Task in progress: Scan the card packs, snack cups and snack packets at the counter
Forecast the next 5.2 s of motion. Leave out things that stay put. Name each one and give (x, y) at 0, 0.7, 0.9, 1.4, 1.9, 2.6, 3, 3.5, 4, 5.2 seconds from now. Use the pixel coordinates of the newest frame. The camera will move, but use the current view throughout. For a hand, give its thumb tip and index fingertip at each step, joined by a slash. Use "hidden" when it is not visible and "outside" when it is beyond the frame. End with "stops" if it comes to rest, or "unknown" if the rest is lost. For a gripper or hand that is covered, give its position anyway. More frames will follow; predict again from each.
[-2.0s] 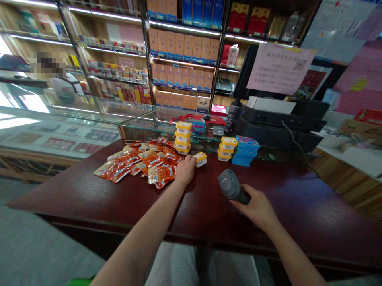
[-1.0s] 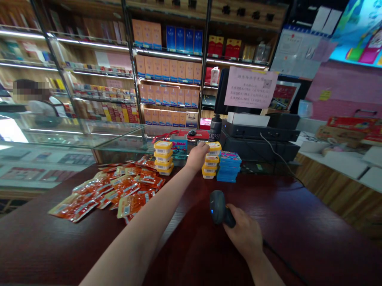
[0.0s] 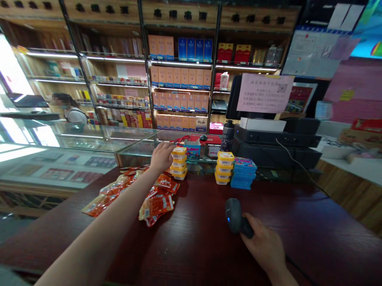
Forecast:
yellow snack cup: (179, 152) (184, 152) (204, 178) (204, 188) (205, 187) (210, 190) (221, 187) (212, 183) (208, 173) (208, 175)
yellow snack cup: (179, 160) (179, 160) (179, 160) (179, 160) (179, 160) (179, 160) (179, 160) (179, 160) (179, 160) (199, 184)
left hand: (171, 155)/(178, 147) (178, 155)/(182, 153) (195, 180)/(198, 179) (198, 194)/(201, 193) (199, 193)/(202, 192) (205, 197)/(209, 196) (216, 193)/(219, 191) (208, 188)/(208, 187) (204, 177)/(205, 172) (192, 188)/(193, 187)
right hand: (246, 229)/(242, 216) (246, 226)/(243, 213) (246, 227)/(242, 213) (237, 236)/(237, 225) (235, 244)/(235, 232) (251, 232)/(247, 217) (253, 231)/(249, 216) (253, 231)/(248, 216) (252, 231)/(247, 217) (244, 229)/(244, 216)

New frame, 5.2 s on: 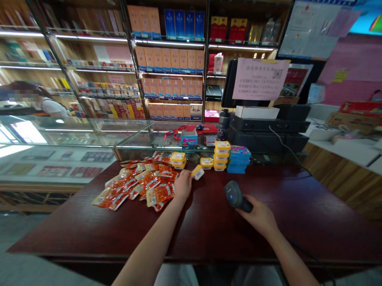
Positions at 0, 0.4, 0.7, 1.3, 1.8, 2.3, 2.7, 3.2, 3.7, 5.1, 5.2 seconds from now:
dark gray handheld barcode scanner: (236, 197) (229, 200) (229, 199) (230, 201) (230, 201) (230, 201) (230, 202) (230, 201) (228, 195) (222, 193) (222, 193)
yellow snack cup: (198, 172) (199, 173) (200, 173) (196, 166) (207, 156) stops
yellow snack cup: (178, 158) (178, 158) (178, 158) (178, 158) (178, 158) (178, 158) (178, 157) (194, 169) (194, 173) (196, 159) (200, 151)
left hand: (192, 176)/(193, 175) (194, 177)/(195, 175) (194, 177)/(195, 175) (191, 172)/(193, 171) (201, 161)/(204, 161) (193, 161)/(196, 156) (171, 162)/(175, 160) (189, 171)/(191, 170) (189, 176)/(189, 174) (191, 163)/(193, 161) (195, 156)/(198, 154)
right hand: (239, 206)/(239, 197) (228, 212)/(227, 204) (227, 213)/(227, 205) (238, 208)/(235, 197) (238, 207)/(234, 197) (238, 208)/(235, 198) (238, 208)/(234, 198) (238, 209)/(235, 198) (227, 209)/(228, 197) (229, 200)/(227, 191) (229, 200)/(227, 191)

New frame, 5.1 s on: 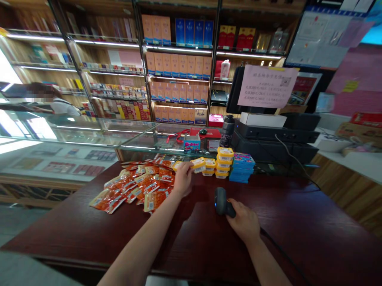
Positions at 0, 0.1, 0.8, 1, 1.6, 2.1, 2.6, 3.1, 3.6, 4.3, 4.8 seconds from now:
yellow snack cup: (198, 164) (203, 157) (210, 157) stops
yellow snack cup: (177, 166) (177, 166) (177, 166) (183, 167) (191, 173) (194, 182) (194, 181) (194, 181) (199, 156) (211, 149) (211, 150)
left hand: (193, 169)/(195, 167) (198, 162)/(200, 160) (198, 163)/(201, 157) (180, 169)/(182, 165) (187, 172)/(189, 173) (190, 182)/(192, 180) (191, 182)/(192, 181) (190, 183)/(191, 181) (193, 161)/(195, 159) (206, 153)/(209, 150) (186, 178)/(187, 173)
right hand: (231, 212)/(229, 201) (231, 211)/(229, 201) (231, 212)/(229, 201) (231, 211)/(229, 201) (231, 211)/(229, 200) (222, 212)/(225, 201) (215, 223)/(218, 216) (228, 212)/(227, 202) stops

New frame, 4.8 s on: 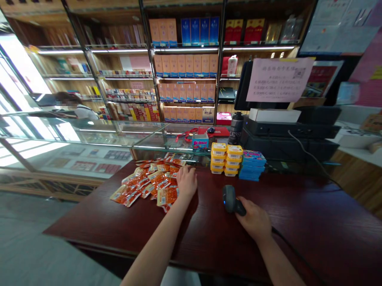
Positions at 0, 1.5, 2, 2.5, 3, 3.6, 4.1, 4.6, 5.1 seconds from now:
orange snack packet: hidden (204, 178) (204, 178) (210, 185) (226, 188) (236, 184) stops
orange snack packet: hidden (180, 177) (180, 177) (180, 177) (180, 177) (183, 178) (193, 175) (202, 181) (202, 181)
left hand: (195, 175)/(196, 170) (206, 184)/(206, 178) (208, 184)/(207, 178) (209, 186)/(206, 176) (222, 203)/(225, 185) (188, 181)/(174, 172) (195, 182)/(188, 166) (205, 186)/(202, 178) (205, 186)/(203, 178)
right hand: (239, 209)/(237, 198) (230, 211)/(232, 203) (229, 212)/(232, 209) (242, 208)/(243, 197) (245, 211)/(245, 199) (245, 212)/(244, 201) (244, 212)/(243, 201) (224, 212)/(227, 204) (224, 211)/(228, 206)

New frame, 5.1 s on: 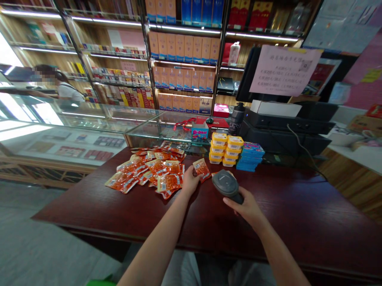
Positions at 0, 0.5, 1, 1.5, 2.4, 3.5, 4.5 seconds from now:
dark gray handheld barcode scanner: (228, 187) (236, 190) (237, 193) (236, 193) (236, 192) (233, 187) (241, 191)
orange snack packet: (202, 169) (210, 171) (229, 170) (226, 176) stops
orange snack packet: (173, 167) (173, 167) (173, 167) (173, 166) (203, 171) (202, 169) (223, 173)
left hand: (204, 175)/(201, 167) (210, 179)/(207, 180) (224, 188)/(228, 178) (176, 168)/(165, 160) (201, 167)/(196, 166) (206, 175)/(201, 166) (224, 181)/(220, 174)
right hand: (224, 198)/(227, 193) (241, 199)/(242, 189) (243, 200)/(243, 190) (242, 200)/(242, 191) (240, 200)/(240, 189) (228, 197)/(230, 193) (246, 200)/(247, 190)

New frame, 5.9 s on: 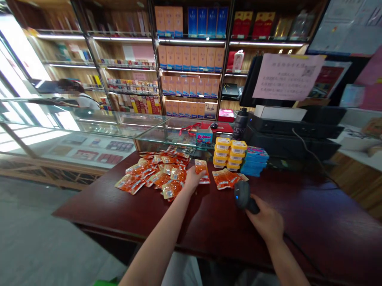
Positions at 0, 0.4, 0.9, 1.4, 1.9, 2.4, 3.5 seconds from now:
dark gray handheld barcode scanner: (245, 197) (238, 191) (235, 193) (244, 194) (246, 195) stops
orange snack packet: (202, 172) (208, 172) (209, 173) (211, 174) (224, 177) stops
orange snack packet: (180, 175) (180, 175) (180, 175) (180, 175) (180, 175) (180, 175) (202, 169)
left hand: (206, 171)/(204, 170) (211, 179)/(209, 172) (212, 180)/(209, 172) (213, 180)/(210, 171) (223, 190)/(223, 178) (220, 182)/(218, 173) (201, 170)/(198, 166)
right hand: (250, 207)/(250, 196) (235, 202)/(238, 191) (228, 205)/(231, 201) (249, 203)/(249, 194) (251, 205)/(252, 194) stops

